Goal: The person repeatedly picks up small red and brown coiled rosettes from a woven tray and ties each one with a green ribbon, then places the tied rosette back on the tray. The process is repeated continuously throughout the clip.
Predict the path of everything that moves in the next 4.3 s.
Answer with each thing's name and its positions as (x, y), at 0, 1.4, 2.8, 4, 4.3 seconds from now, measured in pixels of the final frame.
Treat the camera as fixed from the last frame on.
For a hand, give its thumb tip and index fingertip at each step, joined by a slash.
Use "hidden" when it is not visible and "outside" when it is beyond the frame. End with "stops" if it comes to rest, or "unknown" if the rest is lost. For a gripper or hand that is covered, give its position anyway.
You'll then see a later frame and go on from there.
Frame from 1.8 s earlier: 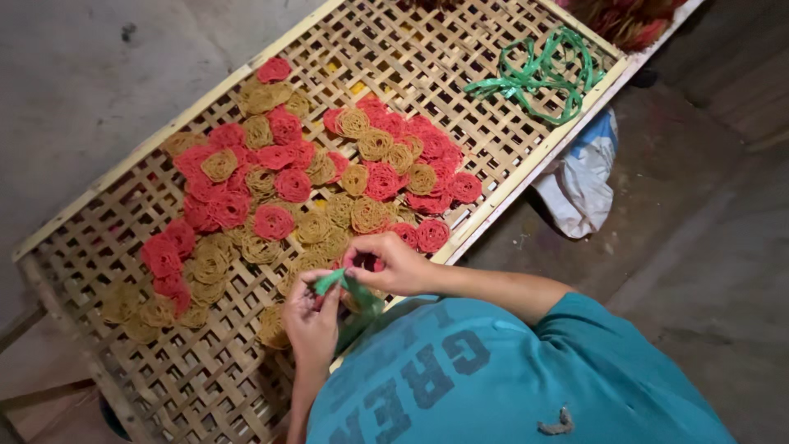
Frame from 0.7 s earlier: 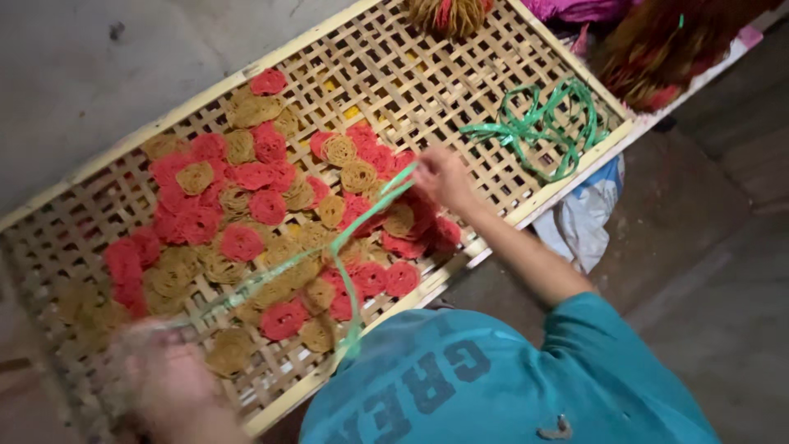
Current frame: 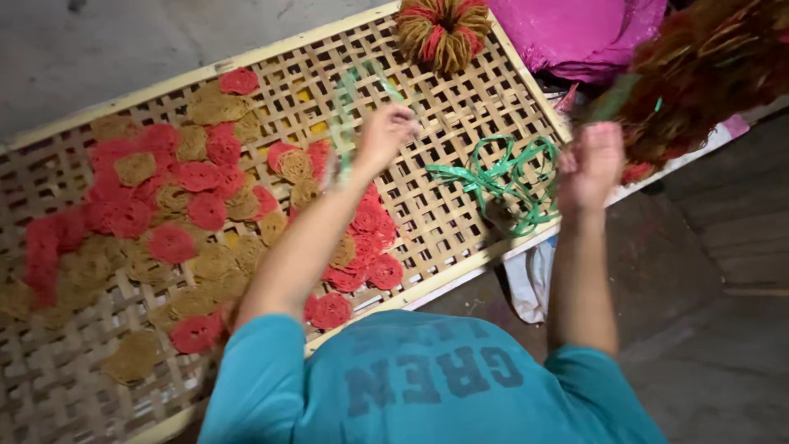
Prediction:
green plastic ribbon: (609, 105) (355, 307) (363, 328) (366, 313) (364, 307)
thin green ribbon strand: (349, 105) (373, 175) stops
brown coiled rosette: hidden hidden (235, 289) (298, 312) hidden
left hand: (417, 125)/(416, 115) (262, 353)/(273, 361) (215, 302)/(224, 280) (236, 309)/(219, 285) (106, 323)/(95, 311)
right hand: (591, 129)/(596, 136) (281, 359)/(267, 353) (271, 312)/(270, 307) (287, 300)/(285, 299) (269, 307)/(265, 302)

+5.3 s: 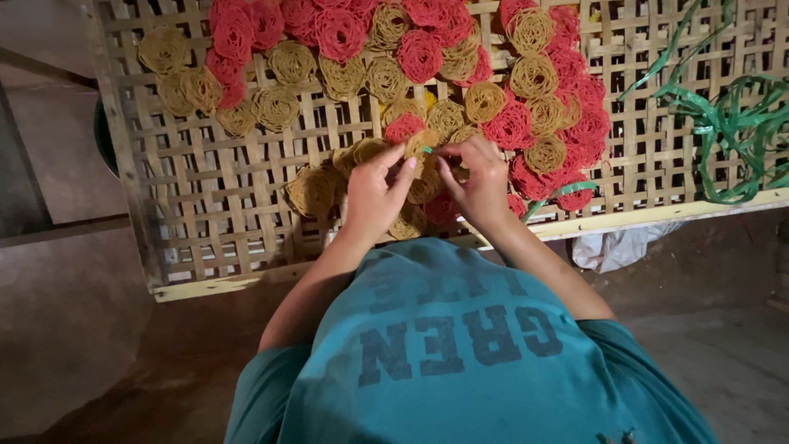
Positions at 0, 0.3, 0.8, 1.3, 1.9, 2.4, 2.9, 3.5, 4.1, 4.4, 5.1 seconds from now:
green plastic ribbon: (545, 201) (545, 203) (470, 209) (477, 210) (535, 208) (537, 210) (477, 216) (475, 210) (524, 210) (530, 210) (471, 211)
brown coiled rosette: (419, 148) (443, 157) (473, 180) (457, 177) hidden hidden hidden hidden hidden hidden hidden
brown coiled rosette: (276, 109) (276, 109) (276, 109) (255, 119) (402, 152) (419, 165) (442, 181) (447, 189) hidden hidden hidden
brown coiled rosette: (313, 192) (313, 192) (313, 192) (313, 192) (313, 192) (313, 192) (313, 192) (294, 200) (397, 174) (412, 174) (453, 186)
left hand: (414, 163)/(406, 142) (429, 175)/(432, 159) (453, 191)/(471, 169) (297, 135)/(276, 90) (385, 159)/(389, 146) (408, 176)/(410, 157) (426, 168)/(432, 164) (335, 189)/(298, 164) (385, 167)/(383, 166) (404, 169)/(399, 166) (432, 182)/(431, 177)
right hand: (441, 163)/(445, 154) (449, 167)/(461, 141) (477, 181)/(476, 157) (466, 163)/(452, 153) (437, 167)/(439, 160) (434, 166)/(443, 162) (467, 177)/(459, 167) (463, 172)/(462, 173) (425, 183)/(427, 176) (426, 185)/(429, 178) (474, 195)/(467, 176)

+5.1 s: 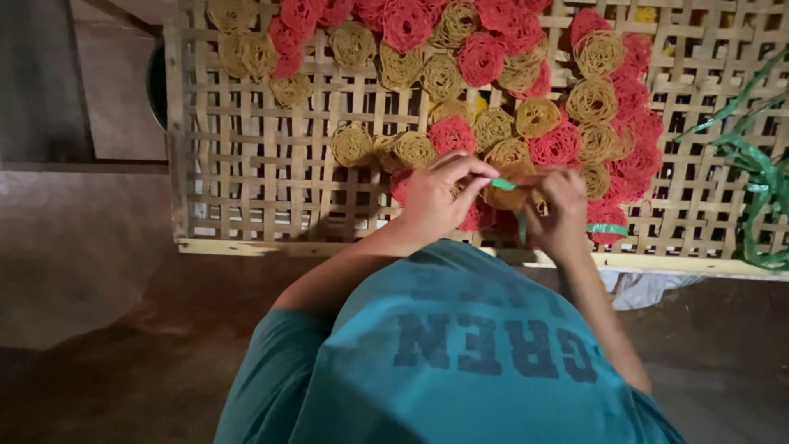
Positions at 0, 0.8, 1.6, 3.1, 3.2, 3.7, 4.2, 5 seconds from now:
green plastic ribbon: (520, 216) (573, 236) (583, 233) (594, 242) (595, 241) (600, 245) (593, 245) (594, 233)
brown coiled rosette: (402, 64) (410, 69) (506, 157) (515, 197) (516, 196) (516, 199) hidden hidden
brown coiled rosette: (456, 22) (456, 22) (456, 22) hidden (450, 45) (463, 70) (482, 154) (532, 160)
left hand: (489, 179)/(490, 173) (412, 76)/(401, 63) (486, 159)/(496, 150) (450, 60)/(479, 32) (452, 67)/(463, 49) (459, 80)/(461, 66) (476, 137)/(489, 117) (511, 160)/(530, 141)
right hand: (523, 202)/(521, 181) (503, 171)/(506, 171) (493, 173)/(505, 170) (519, 171)/(517, 172) (519, 171)/(517, 171) (516, 171)/(519, 169) (495, 163)/(500, 160) (515, 167)/(541, 145)

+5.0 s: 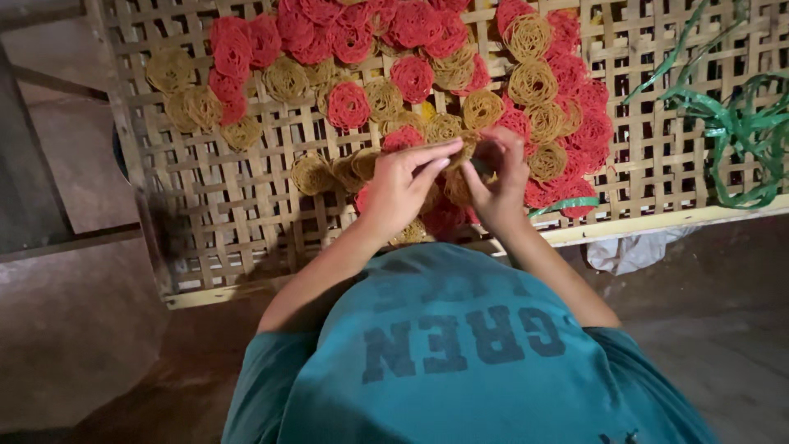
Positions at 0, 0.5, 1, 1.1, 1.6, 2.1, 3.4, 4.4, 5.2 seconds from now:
green plastic ribbon: (549, 208) (477, 207) (493, 190) (493, 186) (536, 212) (535, 212) (471, 182) (534, 211) (539, 214)
brown coiled rosette: (461, 153) (469, 189) (474, 180) (476, 178) hidden hidden hidden hidden hidden
red coiled rosette: hidden hidden (324, 7) outside (420, 128) (436, 141) (451, 194) hidden hidden
red coiled rosette: hidden hidden hidden hidden (284, 14) (284, 14) (284, 14) (414, 131) (439, 138)
left hand: (450, 156)/(463, 135) (470, 178)/(478, 169) (351, 9)/outside (353, 19)/outside (404, 136)/(414, 133) (427, 158)/(430, 146) (469, 137)/(478, 132) (393, 134)/(411, 128) (424, 157)/(433, 128)
right hand: (461, 160)/(480, 135) (499, 187)/(494, 167) (505, 156)/(503, 159) (502, 150)/(500, 152) (444, 153)/(454, 149) (447, 152)/(457, 150) (486, 153)/(483, 152) (446, 155)/(451, 155) (444, 154)/(451, 166)

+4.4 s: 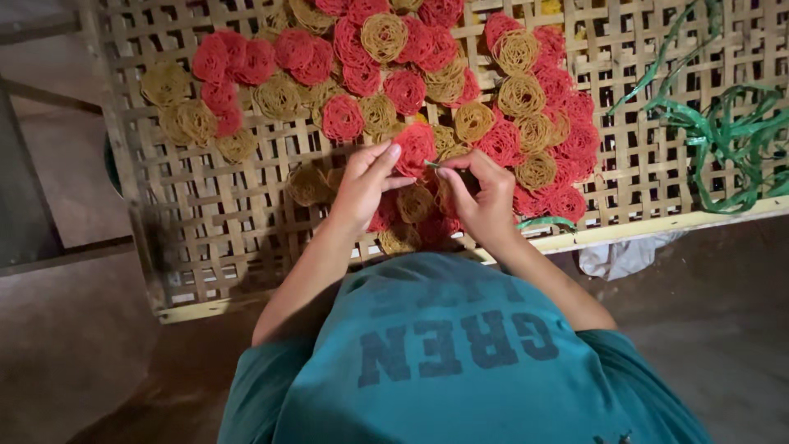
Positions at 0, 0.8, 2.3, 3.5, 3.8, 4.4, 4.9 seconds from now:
green plastic ribbon: (533, 223) (539, 226) (467, 185) (539, 237) (541, 238) (539, 235) (473, 172)
red coiled rosette: (413, 148) (437, 157) (452, 200) hidden hidden hidden hidden
red coiled rosette: (404, 91) (404, 91) (404, 91) (424, 141) (433, 148) (444, 157) (457, 173)
left hand: (393, 149)/(410, 142) (423, 172)/(432, 144) (472, 166)/(475, 104) (400, 133)/(413, 129) (418, 148)/(426, 137) (428, 169)/(433, 148) (444, 182)/(449, 167)
right hand: (445, 170)/(450, 169) (443, 168)/(450, 179) (484, 196)/(485, 169) (454, 159)/(461, 157) (453, 158)/(463, 158) (454, 160)/(464, 161) (458, 168)/(460, 151)

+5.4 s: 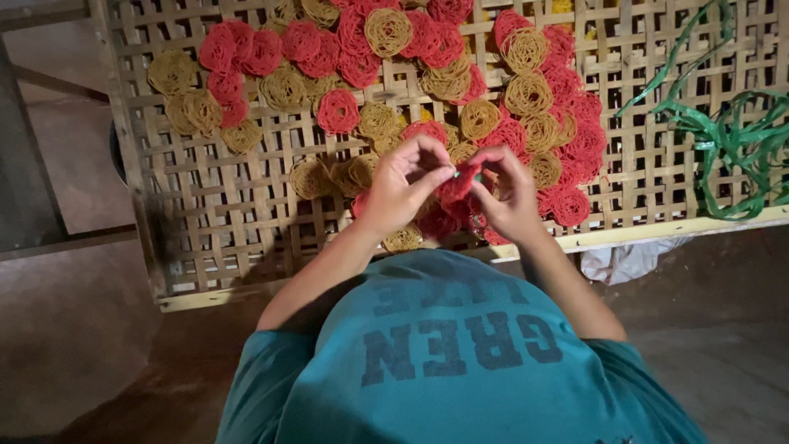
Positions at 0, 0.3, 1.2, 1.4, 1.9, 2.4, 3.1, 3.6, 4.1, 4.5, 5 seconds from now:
green plastic ribbon: (475, 179) (467, 185) (434, 162) (425, 151) (460, 164) (449, 165) (434, 166) (422, 170) (447, 122) (578, 110) (562, 107)
red coiled rosette: (338, 111) (338, 111) (386, 131) (418, 144) (435, 148) (447, 174) (440, 183) (392, 163) (475, 126) (612, 118) (629, 109)
left hand: (451, 173)/(446, 165) (455, 158)/(444, 146) (373, 134)/(391, 115) (401, 152)/(413, 125) (429, 167)/(438, 136) (430, 167)/(437, 158) (427, 158)/(426, 156) (338, 150)/(344, 135) (360, 94)/(366, 87) (549, 73)/(557, 76) (552, 101)/(555, 101)
right hand: (468, 183)/(474, 165) (492, 188)/(484, 171) (455, 163)/(455, 154) (445, 154)/(449, 146) (442, 160)/(455, 156) (453, 168)/(461, 152) (455, 187)/(454, 164) (483, 199)/(489, 196) (638, 151)/(631, 163) (763, 136)/(745, 151) (572, 108)/(574, 104)

